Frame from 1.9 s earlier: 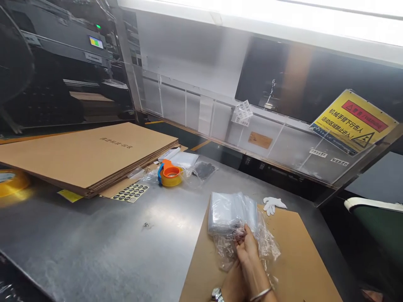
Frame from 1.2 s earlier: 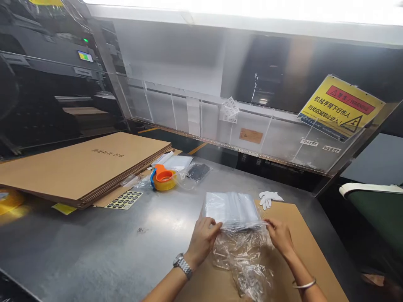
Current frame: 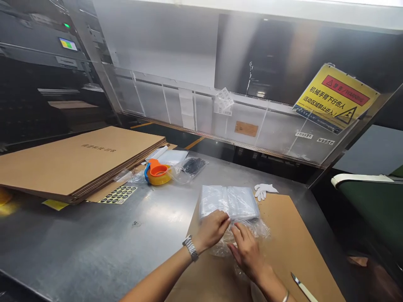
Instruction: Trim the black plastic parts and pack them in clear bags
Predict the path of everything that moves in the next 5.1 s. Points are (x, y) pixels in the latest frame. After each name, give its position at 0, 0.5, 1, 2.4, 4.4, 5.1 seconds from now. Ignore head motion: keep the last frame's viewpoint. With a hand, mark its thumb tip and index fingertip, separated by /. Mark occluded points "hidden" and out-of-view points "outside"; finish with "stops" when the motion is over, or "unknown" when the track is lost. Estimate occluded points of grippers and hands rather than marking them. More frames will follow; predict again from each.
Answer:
black plastic shell: hidden hidden hidden hidden outside (218, 274)
left hand: (229, 219)/(226, 227) (224, 208)/(223, 218) (224, 207)/(222, 210) (236, 200)/(233, 199) (212, 298)/(217, 276) (226, 281)/(228, 263)
right hand: (234, 239)/(233, 229) (230, 245)/(226, 243) (215, 234)/(213, 238) (243, 239)/(236, 240) outside (249, 278)/(247, 260)

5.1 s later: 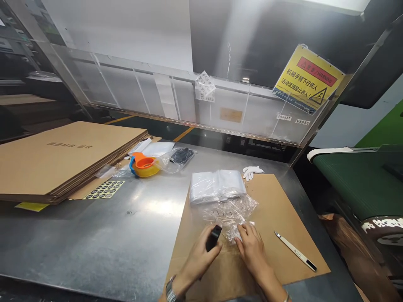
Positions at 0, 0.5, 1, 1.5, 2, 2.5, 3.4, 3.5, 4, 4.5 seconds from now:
wrapped stack of clear bags: (218, 189) (219, 186) (221, 183) (225, 179) (219, 182) (219, 184) (217, 191) (217, 191) (217, 191) (216, 194)
black plastic shell: (213, 238) (214, 199) (220, 185) (220, 177) (216, 191) (218, 201) (199, 232) (197, 234) (193, 252) (195, 243)
left hand: (220, 242)/(220, 229) (218, 197)/(223, 188) (218, 189)/(218, 184) (215, 184)/(219, 178) (212, 198)/(216, 190) (210, 209)/(218, 198) (206, 233)/(216, 223) (202, 237)/(216, 222) (198, 258)/(218, 233) (200, 246)/(211, 223)
right hand: (239, 238)/(237, 227) (230, 224)/(232, 218) (226, 212)/(228, 207) (210, 199)/(213, 194) (211, 217)/(211, 207) unknown

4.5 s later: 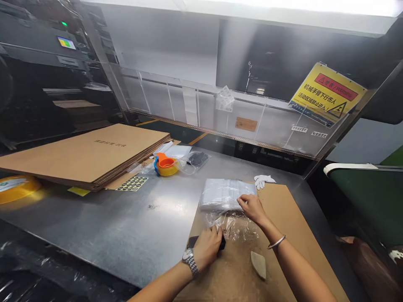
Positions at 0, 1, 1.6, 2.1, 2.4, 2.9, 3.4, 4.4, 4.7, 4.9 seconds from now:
black plastic shell: (207, 243) (222, 300) outside outside outside outside outside outside outside outside
beige wedge-shaped pad: (258, 264) (255, 273) outside (244, 301) outside (232, 298) outside outside outside (255, 298)
left hand: (211, 247)/(222, 226) (219, 256)/(236, 264) outside outside (215, 270)/(226, 276) (225, 273)/(237, 292) (224, 293)/outside (227, 285)/outside (228, 277)/outside (228, 276)/outside
right hand: (237, 203)/(238, 199) (255, 278)/(252, 261) outside/(237, 300) outside/(241, 282) outside/(232, 298) outside/(229, 289) outside/(235, 298) outside/(253, 288) outside/(251, 292) outside/(255, 288)

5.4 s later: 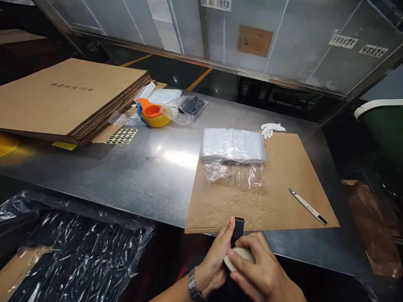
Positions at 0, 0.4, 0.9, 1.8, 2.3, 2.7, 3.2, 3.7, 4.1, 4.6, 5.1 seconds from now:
black plastic shell: (230, 251) (230, 246) (228, 230) (233, 240) (226, 220) (221, 215) (221, 216) (219, 217) (210, 226) (196, 241) (176, 249)
beige wedge-shaped pad: (238, 258) (236, 234) (238, 262) (271, 207) stops
white utility knife: (308, 206) (308, 206) (308, 206) (305, 206) (275, 236) (260, 248) (238, 267) (237, 267) (227, 279) (222, 292) (212, 298)
right hand: (236, 272)/(226, 254) (237, 245)/(229, 228) (245, 273)/(239, 256) (301, 203)/(300, 200) (271, 236)/(267, 222) unknown

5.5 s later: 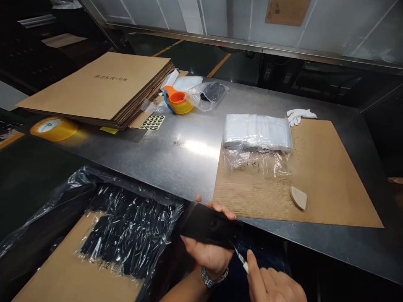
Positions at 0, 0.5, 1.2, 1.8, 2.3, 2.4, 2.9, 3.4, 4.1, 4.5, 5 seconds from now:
black plastic shell: (210, 226) (226, 215) (237, 211) (240, 211) (241, 211) (242, 211) (247, 210) (247, 211) (268, 246) (260, 229) (273, 242)
white utility knife: (249, 271) (269, 245) (279, 251) (281, 250) (279, 245) (279, 246) (281, 248) (289, 238) (288, 222) (297, 222) (299, 213)
left hand: (183, 227)/(200, 198) (205, 198)/(229, 200) (220, 192)/(243, 198) (221, 192)/(244, 201) (228, 191)/(248, 203) (228, 191)/(248, 203) (232, 195)/(252, 204) (233, 190)/(254, 202) (259, 210)/(274, 231) (246, 202)/(265, 219) (259, 211)/(269, 223)
right hand: (261, 266)/(250, 253) (275, 253)/(265, 236) (272, 255)/(268, 236) (273, 251)/(270, 234) (276, 247)/(279, 260) (275, 246)/(277, 259) (273, 246)/(277, 257) (273, 241)/(272, 251) (266, 224)/(272, 223) (271, 226)/(273, 210) (273, 214)/(274, 209)

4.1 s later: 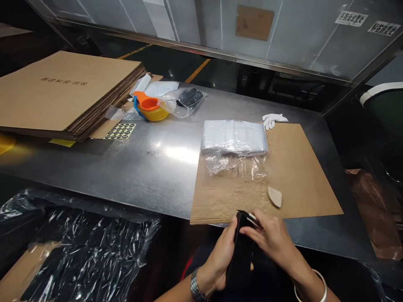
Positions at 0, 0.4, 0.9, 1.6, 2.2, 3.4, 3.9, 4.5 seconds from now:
black plastic shell: (241, 250) (233, 235) (245, 246) (244, 198) (242, 190) (245, 196) stops
white utility knife: (257, 224) (265, 222) (267, 214) (299, 188) stops
single clear plastic bag: hidden hidden hidden hidden hidden (235, 191) (235, 224) (240, 212)
left hand: (235, 215)/(251, 233) (223, 209)/(242, 222) (235, 216)/(247, 226) (242, 188)/(237, 177) (237, 183)/(237, 173) (242, 178)/(242, 179) (239, 214)/(250, 218) (230, 194)/(232, 201)
right hand: (242, 228)/(248, 226) (247, 229)/(249, 213) (248, 217)/(251, 212) (273, 181)/(269, 180) (256, 150)/(251, 147) (240, 214)/(234, 201) (250, 202)/(244, 202) (252, 201)/(255, 207)

